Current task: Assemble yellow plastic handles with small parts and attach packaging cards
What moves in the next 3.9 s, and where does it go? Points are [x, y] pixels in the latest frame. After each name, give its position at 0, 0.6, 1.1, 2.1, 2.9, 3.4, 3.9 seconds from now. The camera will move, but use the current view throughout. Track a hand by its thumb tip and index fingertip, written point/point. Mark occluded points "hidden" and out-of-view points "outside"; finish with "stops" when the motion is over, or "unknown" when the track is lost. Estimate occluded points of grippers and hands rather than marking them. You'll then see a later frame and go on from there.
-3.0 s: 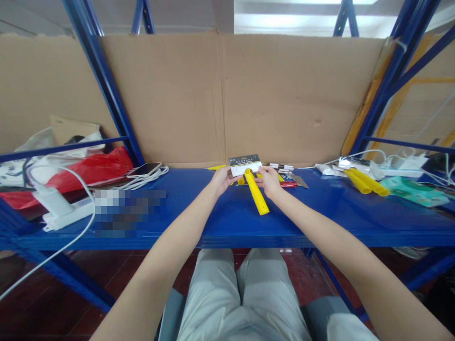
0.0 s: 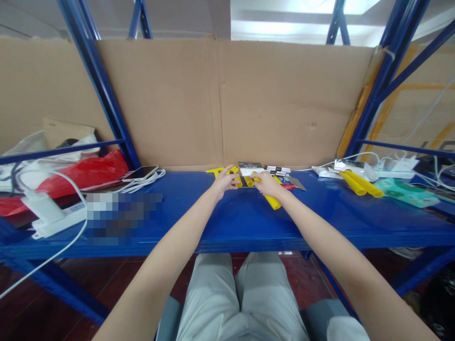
yellow scraper with packaging card: [263, 187] [315, 175] [326, 179] [348, 188] stops
yellow T-shaped plastic handle: [216, 174] [216, 174] [216, 174] [216, 174] [216, 174] [213, 175] [211, 166]
left hand: [240, 175]/[234, 164] [239, 179]/[236, 170] [239, 181]/[236, 172] [237, 179]/[236, 172] [223, 182]/[221, 177] [217, 182]/[214, 177] [214, 170]/[209, 164]
right hand: [254, 182]/[246, 179] [309, 174]/[305, 169] unknown

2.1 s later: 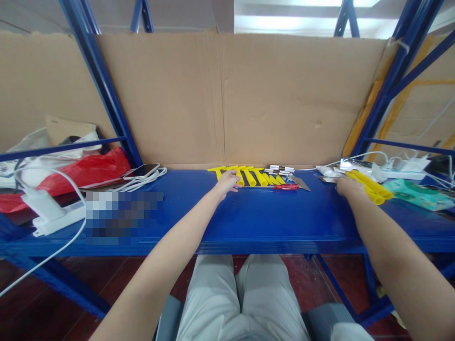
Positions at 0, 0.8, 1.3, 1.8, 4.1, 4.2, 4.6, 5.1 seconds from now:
yellow T-shaped plastic handle: [218, 173] [218, 173] [214, 174] [213, 164] [240, 188] stops
metal scraper blade: hidden hidden hidden hidden [303, 169] [292, 166] [259, 181] [255, 185]
left hand: [239, 178]/[238, 171] [225, 181]/[223, 176] [219, 181]/[215, 176] [215, 169]/[210, 163] [247, 188]/[245, 183] [248, 189]/[245, 184] stops
right hand: [338, 181]/[336, 180] [295, 155]/[291, 152] [293, 170]/[288, 167] [293, 170]/[288, 167] [294, 164]/[299, 171] [289, 164]/[294, 171] [254, 185]/[265, 187] [252, 190]/[261, 193]

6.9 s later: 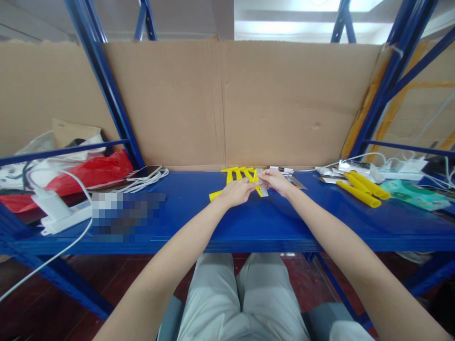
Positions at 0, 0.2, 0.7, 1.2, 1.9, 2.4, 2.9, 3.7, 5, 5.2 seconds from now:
metal scraper blade: [262, 186] [261, 185] [254, 179] [256, 182] stops
small yellow clamp plate: hidden hidden hidden hidden hidden hidden hidden [280, 166] [264, 173] [263, 174]
left hand: [253, 189]/[261, 182] [251, 187]/[261, 183] [245, 184]/[252, 177] [248, 188]/[255, 182] stops
right hand: [254, 174]/[262, 179] [253, 172]/[261, 178] [274, 176]/[270, 178] [279, 181]/[274, 181] [278, 180]/[277, 179] [279, 181]/[281, 176] [279, 181]/[280, 176] [280, 165]/[280, 166] [262, 173]/[270, 174] [262, 175]/[269, 175]

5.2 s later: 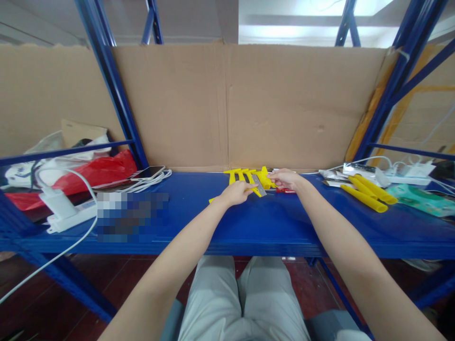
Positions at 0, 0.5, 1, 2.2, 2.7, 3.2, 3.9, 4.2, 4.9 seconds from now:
small yellow clamp plate: [266, 176] [260, 180] [263, 177] [258, 183] stops
left hand: [251, 191]/[257, 185] [250, 191]/[256, 186] [250, 190]/[256, 184] [250, 190]/[256, 187] [250, 190]/[255, 188] [250, 189]/[254, 184] [249, 188]/[252, 178] [250, 188]/[255, 180] [251, 189]/[255, 185]
right hand: [265, 177]/[272, 178] [257, 181]/[266, 183] [261, 176]/[268, 177] [255, 183]/[259, 184] [251, 181]/[256, 186] [251, 180]/[256, 185] [253, 180]/[257, 182] [251, 181]/[258, 183] [255, 178]/[256, 182]

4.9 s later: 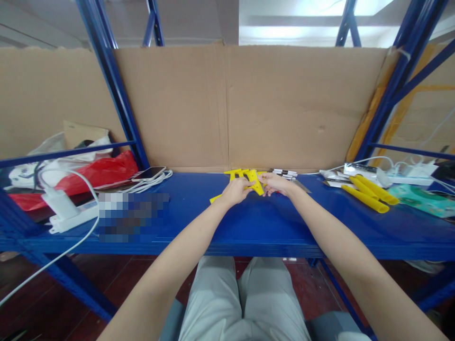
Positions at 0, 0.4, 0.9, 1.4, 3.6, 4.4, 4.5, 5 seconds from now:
small yellow clamp plate: [257, 184] [258, 186] [259, 188] [260, 192] stops
right hand: [255, 179]/[256, 182] [253, 181]/[258, 183] [256, 183]/[261, 185] [289, 182]/[287, 184] [291, 187]/[291, 190] [283, 181]/[281, 182] [277, 180]/[275, 182] [263, 185]/[262, 185]

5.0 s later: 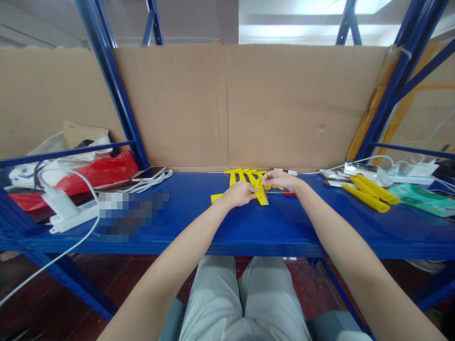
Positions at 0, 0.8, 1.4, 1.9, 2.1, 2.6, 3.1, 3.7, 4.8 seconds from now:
yellow T-shaped plastic handle: [249, 193] [249, 194] [248, 192] [246, 190] [246, 189] [245, 189] [244, 189] [244, 189] [246, 179]
small yellow clamp plate: [261, 193] [261, 194] [259, 191] [258, 188] [257, 186] [257, 185] [256, 185] [255, 184] [251, 175]
left hand: [255, 197]/[259, 192] [255, 198]/[259, 191] [254, 195]/[257, 191] [252, 192]/[255, 188] [252, 191]/[254, 187] [252, 189]/[257, 182] [251, 187]/[256, 181] [248, 188]/[252, 175] [249, 183]/[249, 186]
right hand: [263, 184]/[262, 185] [262, 185]/[261, 188] [259, 184]/[256, 185] [258, 179]/[260, 179] [257, 187]/[259, 185] [253, 187]/[258, 186] [254, 189]/[256, 188] [251, 187]/[256, 188] [295, 180]/[295, 181]

